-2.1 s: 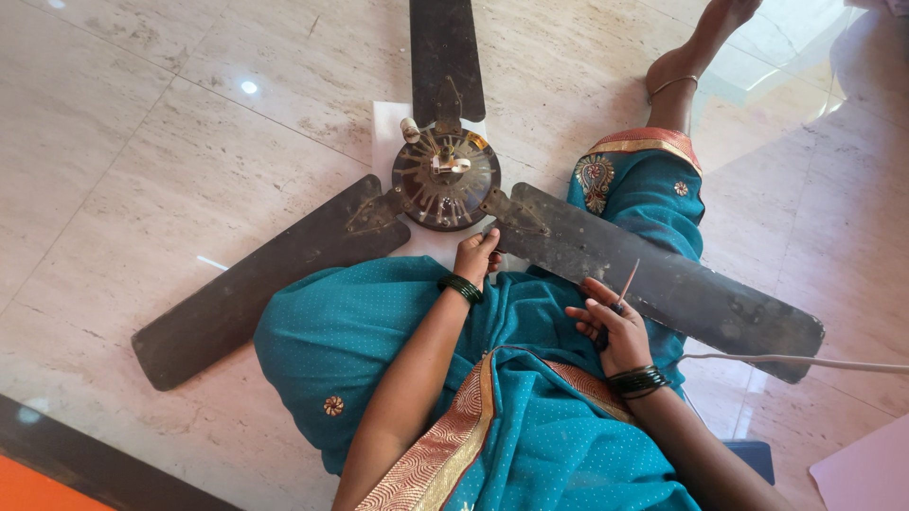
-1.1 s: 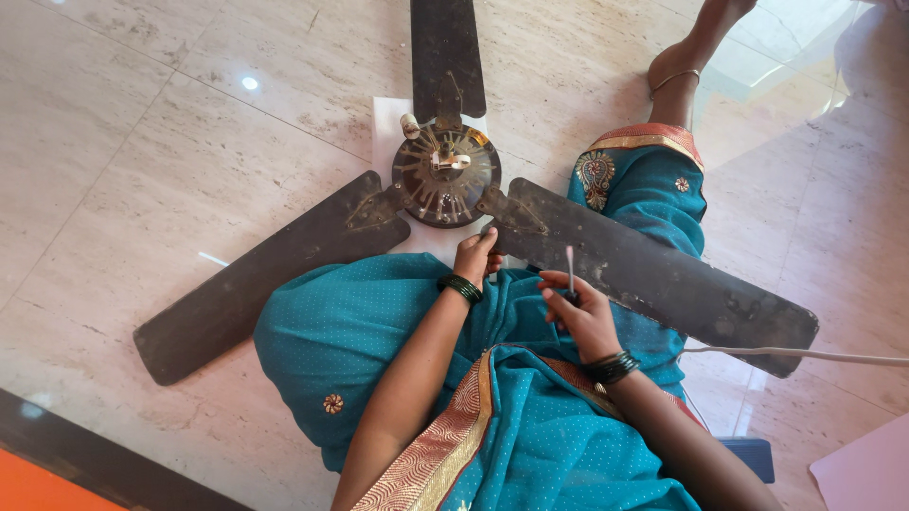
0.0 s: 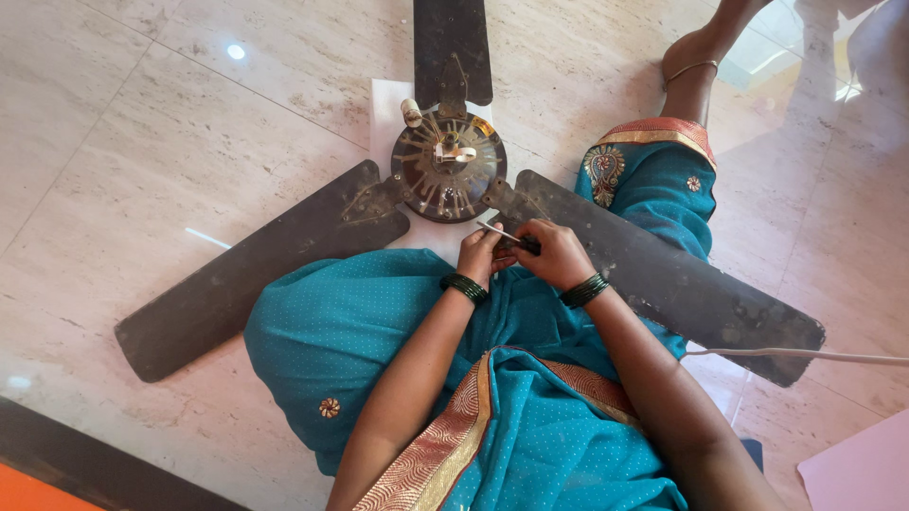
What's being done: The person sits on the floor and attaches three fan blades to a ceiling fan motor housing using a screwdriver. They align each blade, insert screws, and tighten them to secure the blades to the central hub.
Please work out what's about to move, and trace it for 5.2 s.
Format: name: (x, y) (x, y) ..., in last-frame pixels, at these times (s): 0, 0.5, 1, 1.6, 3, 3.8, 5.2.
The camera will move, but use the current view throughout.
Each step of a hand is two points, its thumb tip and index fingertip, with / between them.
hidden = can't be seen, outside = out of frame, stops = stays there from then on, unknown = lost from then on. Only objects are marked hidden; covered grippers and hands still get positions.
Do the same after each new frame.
black-handled screwdriver: (514, 238) (519, 199) (487, 189) (485, 197) hidden (477, 189) hidden
dark brown fan blade: (662, 277) (668, 278) (672, 273) (675, 274) (628, 277) stops
right hand: (515, 250)/(519, 236) (517, 211)/(519, 196) (489, 197)/(490, 189) (487, 204)/(487, 195) (507, 186)/(498, 186) (506, 189)/(488, 192) (497, 190)/(487, 191)

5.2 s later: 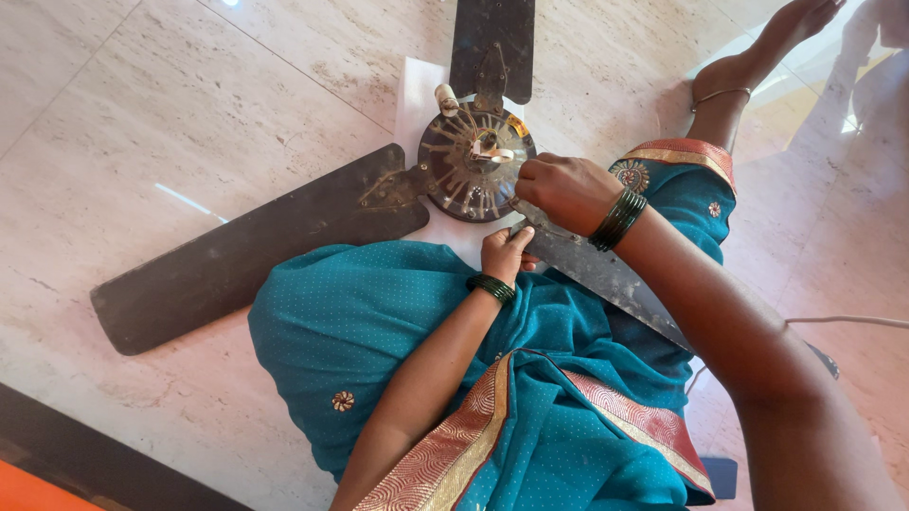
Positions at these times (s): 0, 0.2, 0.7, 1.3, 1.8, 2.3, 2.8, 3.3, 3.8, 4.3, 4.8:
black-handled screwdriver: hidden hidden (517, 196) (527, 164) (527, 179) (529, 180) (529, 182) (532, 183) (540, 179) (531, 177) (531, 183)
dark brown fan blade: (638, 292) (637, 292) (638, 292) (637, 291) (639, 295) (638, 294) (632, 294) (633, 296) (632, 296) (629, 295) (688, 284)
right hand: (540, 194)/(529, 194) (547, 194)/(527, 193) (513, 200)/(528, 182) (533, 197)/(510, 161) (527, 179)/(524, 160) (532, 178)/(531, 164) (535, 183)/(529, 169) (527, 179)/(543, 168) (528, 186)/(555, 181) (533, 173)/(529, 154) (517, 172)/(551, 175)

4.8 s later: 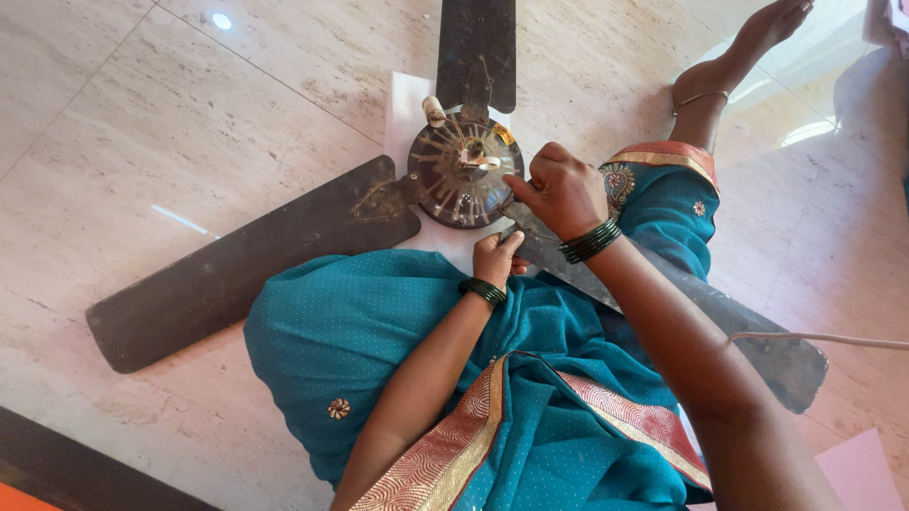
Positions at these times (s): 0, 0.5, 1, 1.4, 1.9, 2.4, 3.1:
right hand: (503, 181)/(536, 184) (527, 193)/(510, 184) (511, 192)/(515, 178) (505, 201)/(530, 188) (510, 196)/(521, 179) (507, 185)/(535, 192) (520, 186)/(521, 176)

